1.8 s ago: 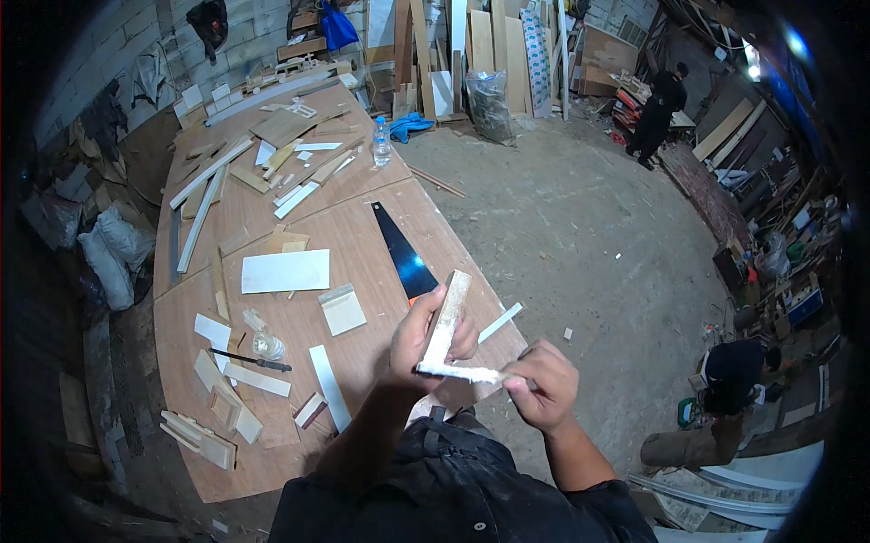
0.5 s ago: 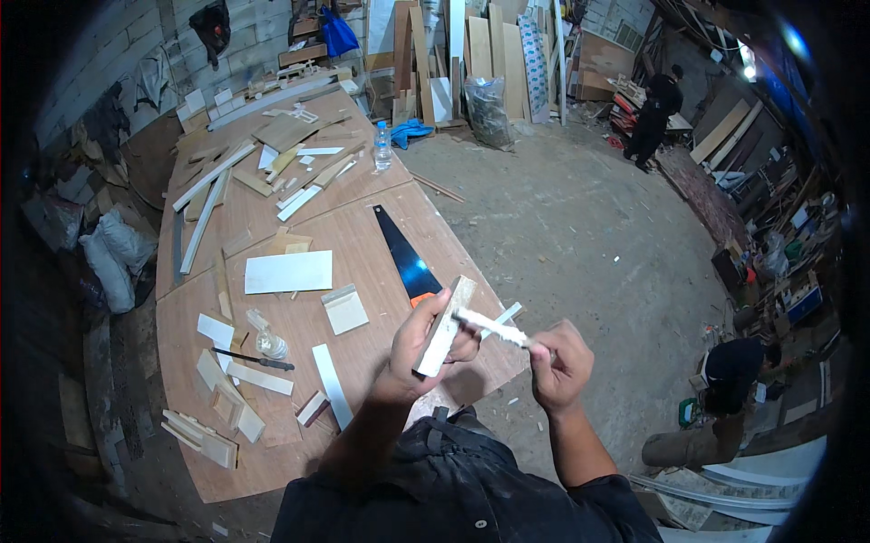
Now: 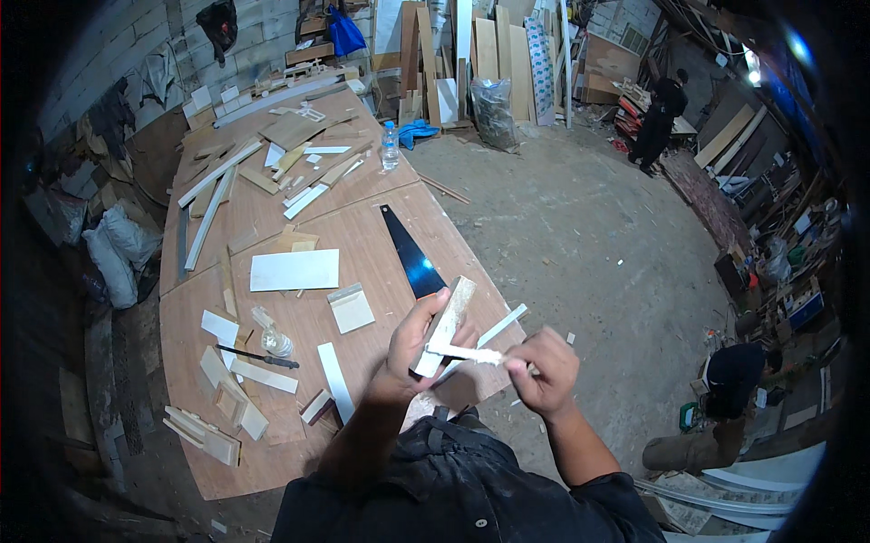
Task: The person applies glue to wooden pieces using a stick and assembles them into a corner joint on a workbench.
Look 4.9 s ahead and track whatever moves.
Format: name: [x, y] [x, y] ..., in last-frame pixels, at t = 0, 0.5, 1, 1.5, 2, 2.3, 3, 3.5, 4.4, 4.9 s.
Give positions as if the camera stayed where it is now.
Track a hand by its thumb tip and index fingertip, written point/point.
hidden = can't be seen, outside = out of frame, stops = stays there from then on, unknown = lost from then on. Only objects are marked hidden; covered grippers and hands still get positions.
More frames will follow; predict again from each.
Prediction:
small wooden block: [444, 327] [431, 327] [428, 321] [428, 322] [430, 322] [428, 322] [424, 324] [396, 312] [256, 353] [269, 383]
glue-coated applicator stick: [473, 354] [490, 321] [472, 324] [477, 316] [468, 341] [482, 315] [479, 332] [430, 348] [361, 305] [275, 330]
left hand: [437, 286]/[458, 315] [427, 284]/[447, 316] [417, 281]/[451, 307] [425, 282]/[436, 316] [424, 281]/[443, 311] [426, 280]/[445, 311] [420, 283]/[439, 319] [384, 275]/[408, 305] [241, 339]/[257, 351] [258, 386]/[263, 375]
right hand: [512, 354]/[517, 351] [510, 344]/[514, 342] [496, 342]/[506, 332] [498, 342]/[510, 331] [499, 348]/[507, 338] [503, 340]/[513, 331] [499, 346]/[509, 336] [462, 353]/[469, 341] [380, 306]/[380, 299] [283, 325]/[281, 320]

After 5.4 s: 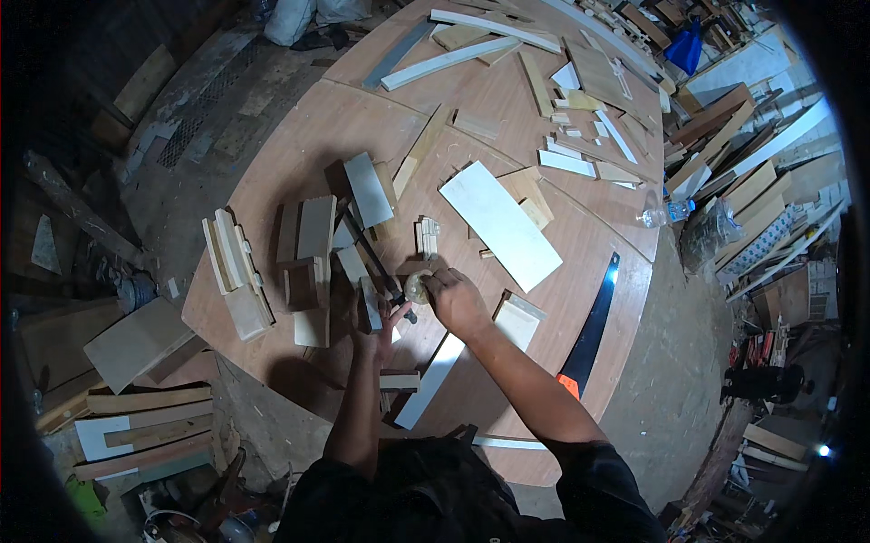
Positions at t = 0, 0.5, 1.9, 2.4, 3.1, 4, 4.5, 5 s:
small wooden block: [370, 304] [372, 308] [594, 459] [618, 495] [628, 541] outside outside outside
glue-coated applicator stick: [423, 281] hidden [605, 492] [633, 517] [617, 541] outside outside outside
left hand: [363, 297]/[369, 282] [388, 314]/[381, 292] [610, 424]/[599, 461] [641, 460]/[629, 492] [656, 518]/[636, 541] [665, 537]/outside [678, 541]/outside [677, 540]/outside
right hand: [433, 293]/[428, 281] [429, 293]/[431, 290] [610, 508]/[625, 495] [626, 535]/[639, 526] outside outside outside outside

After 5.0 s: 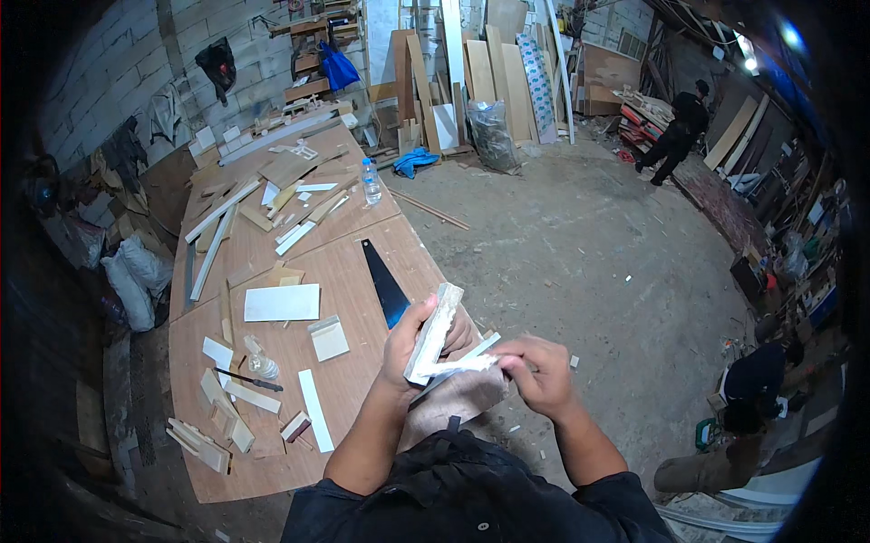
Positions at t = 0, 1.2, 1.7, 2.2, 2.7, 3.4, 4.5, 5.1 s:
small wooden block: [434, 333] [442, 335] [434, 345] [439, 348] [438, 349] [435, 345] [398, 372] [361, 379]
glue-coated applicator stick: [464, 365] [488, 342] [484, 344] [464, 379] [507, 313] [495, 324] [433, 379] [393, 384]
left hand: [431, 291]/[441, 333] [439, 292]/[452, 323] [433, 304]/[445, 340] [441, 307]/[452, 346] [440, 309]/[458, 339] [439, 305]/[457, 340] [398, 332]/[414, 354] [364, 341]/[380, 360]
right hand: [504, 356]/[496, 351] [516, 360]/[517, 353] [511, 371]/[510, 361] [506, 392]/[502, 387] [520, 358]/[527, 348] [517, 358]/[524, 344] [473, 387]/[478, 382] [426, 394]/[427, 385]

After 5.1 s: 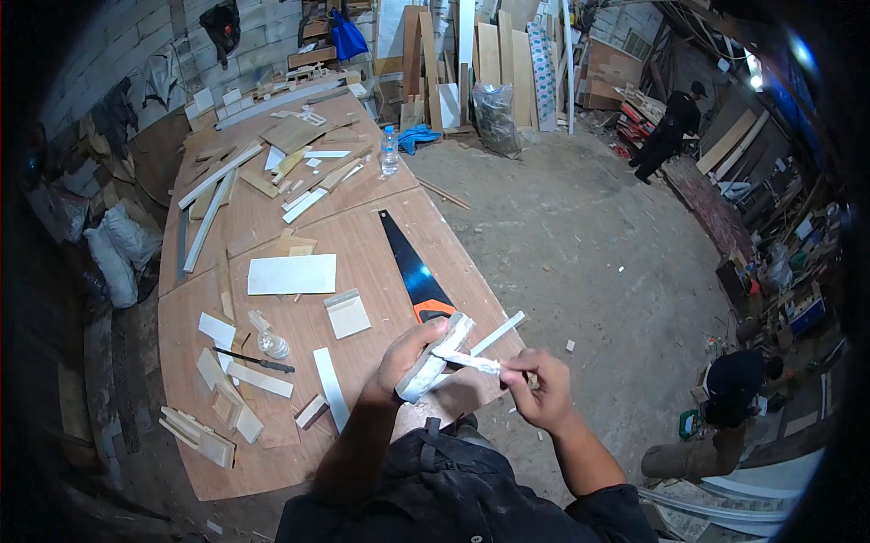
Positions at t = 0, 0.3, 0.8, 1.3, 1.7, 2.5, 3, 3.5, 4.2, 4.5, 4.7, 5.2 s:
small wooden block: [435, 357] [440, 348] [434, 338] [430, 337] [425, 331] [418, 328] [420, 328] [417, 330] [416, 323] [413, 323] [417, 319] [410, 311]
glue-coated applicator stick: [473, 361] [473, 354] [492, 309] [468, 326] [493, 302] [475, 325] [472, 317] [466, 323] [471, 305] [459, 326] [466, 315] [458, 338]
left hand: [439, 314]/[457, 335] [444, 307]/[462, 328] [437, 300]/[454, 324] [436, 308]/[454, 323] [429, 299]/[449, 322] [413, 286]/[432, 309] [413, 287]/[436, 312] [409, 289]/[438, 300] [412, 281]/[422, 320] [408, 282]/[430, 294] [407, 284]/[438, 294] [405, 274]/[422, 309]
right hand: [509, 369]/[511, 360] [508, 368]/[512, 358] [510, 337]/[514, 332] [500, 342]/[505, 336] [510, 334]/[512, 328] [499, 340]/[509, 327] [493, 338]/[503, 329] [494, 342]/[491, 335] [495, 327]/[502, 314] [486, 339]/[493, 324] [491, 329]/[498, 313] [480, 356]/[489, 339]

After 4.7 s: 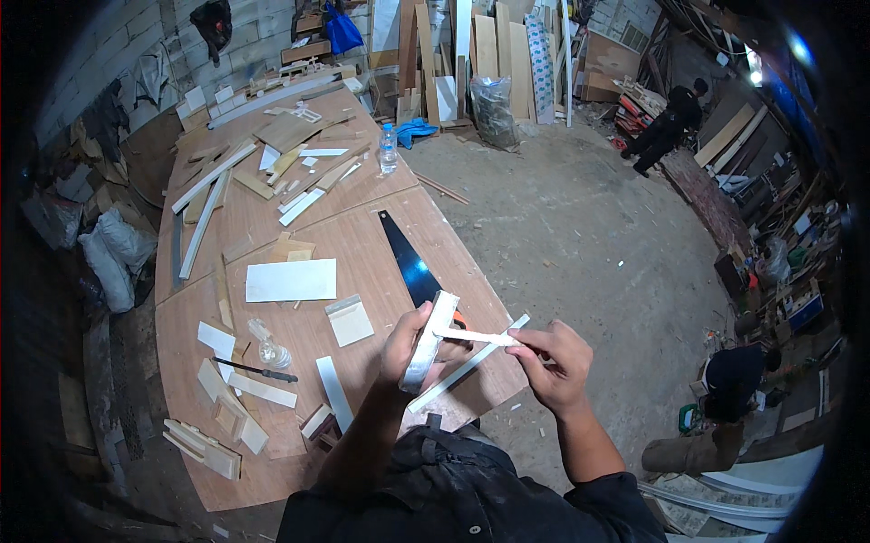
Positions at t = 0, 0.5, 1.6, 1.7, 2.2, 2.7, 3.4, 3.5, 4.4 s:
small wooden block: [430, 341] [423, 334] [437, 344] [435, 343] [438, 341] [447, 346] [451, 354] stops
glue-coated applicator stick: [481, 337] [473, 361] [507, 315] [496, 341] [484, 354] [496, 344] [520, 336] [485, 382] [494, 370]
left hand: [418, 304]/[451, 314] [417, 295]/[436, 332] [430, 300]/[443, 339] [430, 299]/[445, 338] [427, 296]/[453, 323] [439, 302]/[460, 325] [448, 313]/[464, 348] stops
right hand: [506, 350]/[514, 335] [495, 378]/[506, 362] [518, 348]/[527, 337] [517, 358]/[526, 347] [517, 362]/[525, 352] [521, 358]/[527, 345] [540, 358]/[541, 350] [523, 382]/[525, 373] [528, 378]/[532, 368]

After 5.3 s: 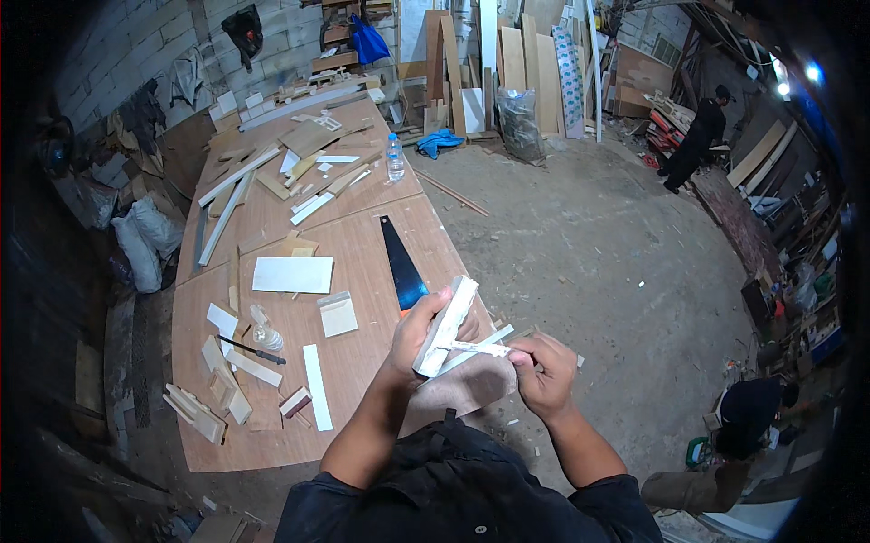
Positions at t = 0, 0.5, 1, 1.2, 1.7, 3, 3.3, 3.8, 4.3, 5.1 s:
glue-coated applicator stick: [483, 349] [489, 354] [486, 331] [501, 321] [483, 349] [497, 303] [505, 291] [515, 292] [505, 294] [499, 294]
left hand: [442, 284]/[454, 325] [452, 278]/[469, 315] [443, 279]/[466, 300] [438, 278]/[461, 304] [440, 273]/[462, 299] [441, 283]/[470, 310] [443, 283]/[470, 311] [451, 283]/[476, 314] [449, 286]/[470, 321] [443, 287]/[459, 328]
right hand: [507, 352]/[510, 349] [528, 349]/[526, 349] [516, 329]/[518, 329] [534, 323]/[528, 329] [516, 336]/[519, 338] [528, 304]/[528, 307] [532, 297]/[536, 294] [534, 304]/[544, 294] [531, 305]/[542, 296] [527, 309]/[536, 303]

